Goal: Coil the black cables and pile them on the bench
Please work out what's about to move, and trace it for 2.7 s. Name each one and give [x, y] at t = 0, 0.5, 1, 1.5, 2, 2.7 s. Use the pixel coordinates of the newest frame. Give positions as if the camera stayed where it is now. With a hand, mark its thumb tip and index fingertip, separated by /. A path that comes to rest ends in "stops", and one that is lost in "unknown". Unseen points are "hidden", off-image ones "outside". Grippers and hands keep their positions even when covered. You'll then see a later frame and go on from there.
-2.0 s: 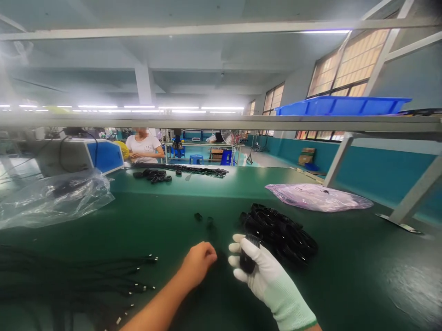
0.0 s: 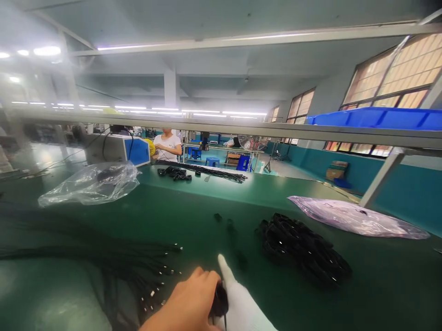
black cable: [219, 301] [239, 296] [225, 292] [219, 294] [215, 289] [211, 286]
left hand: outside/[218, 292] [214, 284]/[216, 286] [214, 276]/[227, 270] [213, 284]/[221, 268] [214, 273]/[215, 262] [218, 289]/[209, 291]
right hand: [208, 312]/[204, 270] [240, 323]/[223, 282] [237, 261]/[205, 282] [222, 269]/[205, 283] [220, 270]/[204, 263] [207, 316]/[203, 287]

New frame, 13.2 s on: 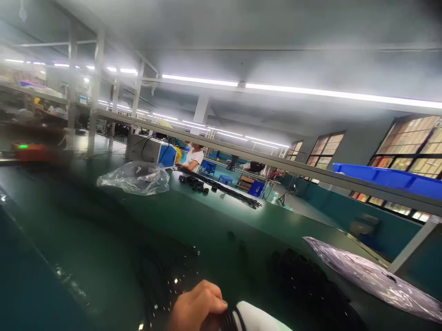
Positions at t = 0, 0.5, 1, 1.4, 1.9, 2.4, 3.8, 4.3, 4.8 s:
black cable: [231, 320] [236, 318] [235, 304] [239, 302] [234, 304] [237, 309] hidden hidden [236, 308]
left hand: [212, 308]/[223, 315] [225, 303]/[241, 308] [225, 290]/[240, 297] [224, 282]/[233, 276] [224, 291]/[225, 286] [225, 292]/[229, 297] [246, 294]/[233, 294] [228, 324]/[229, 317] outside/[243, 301]

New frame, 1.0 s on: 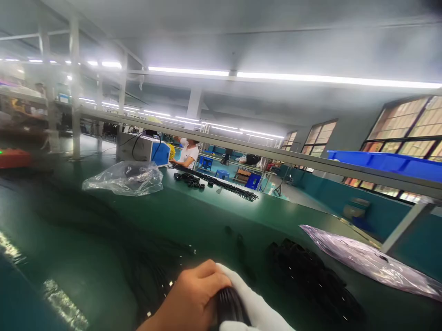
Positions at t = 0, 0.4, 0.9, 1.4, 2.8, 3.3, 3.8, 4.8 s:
black cable: [230, 307] [234, 304] [230, 305] [234, 309] hidden hidden [233, 306] [246, 303]
left hand: [218, 293]/[235, 299] [219, 283]/[228, 275] [220, 290]/[221, 285] [221, 292]/[226, 296] [243, 292]/[230, 291] [225, 325]/[226, 317] outside/[240, 298] [234, 288]/[250, 283]
right hand: outside/[215, 271] [232, 307]/[210, 294] [220, 309]/[212, 301] [227, 314]/[219, 307] unknown

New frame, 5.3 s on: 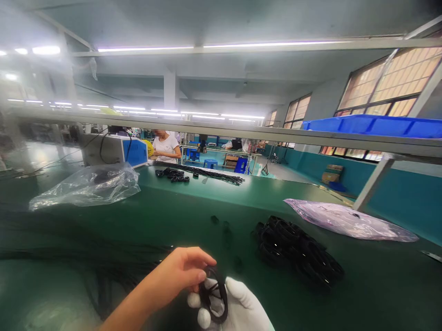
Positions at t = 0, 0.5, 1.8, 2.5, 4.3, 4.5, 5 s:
black cable: [213, 294] [211, 290] [211, 300] [217, 286] hidden hidden hidden
left hand: [206, 280]/[216, 268] [214, 272]/[212, 264] [199, 276]/[208, 267] [196, 274]/[201, 266] [100, 245]/[98, 243] [117, 240]/[117, 234] [125, 219]/[131, 218]
right hand: [228, 279]/[201, 286] [204, 299]/[207, 261] [220, 297]/[200, 287] [222, 298]/[210, 288] [187, 253]/[185, 248] [161, 251]/[161, 236] [176, 237]/[179, 229]

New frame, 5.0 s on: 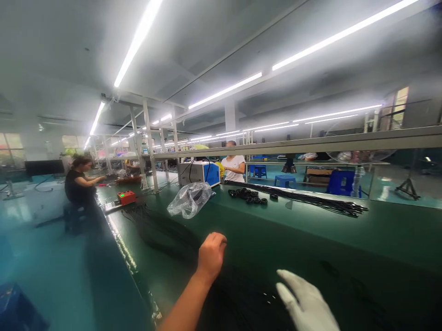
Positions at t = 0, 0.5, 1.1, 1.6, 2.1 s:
black cable: [224, 253] [229, 266] [210, 244] outside outside
left hand: [223, 243]/[227, 243] [227, 258]/[224, 251] [209, 231]/[213, 232] [245, 281]/[253, 276] outside
right hand: [282, 285]/[279, 273] [302, 306]/[292, 302] unknown

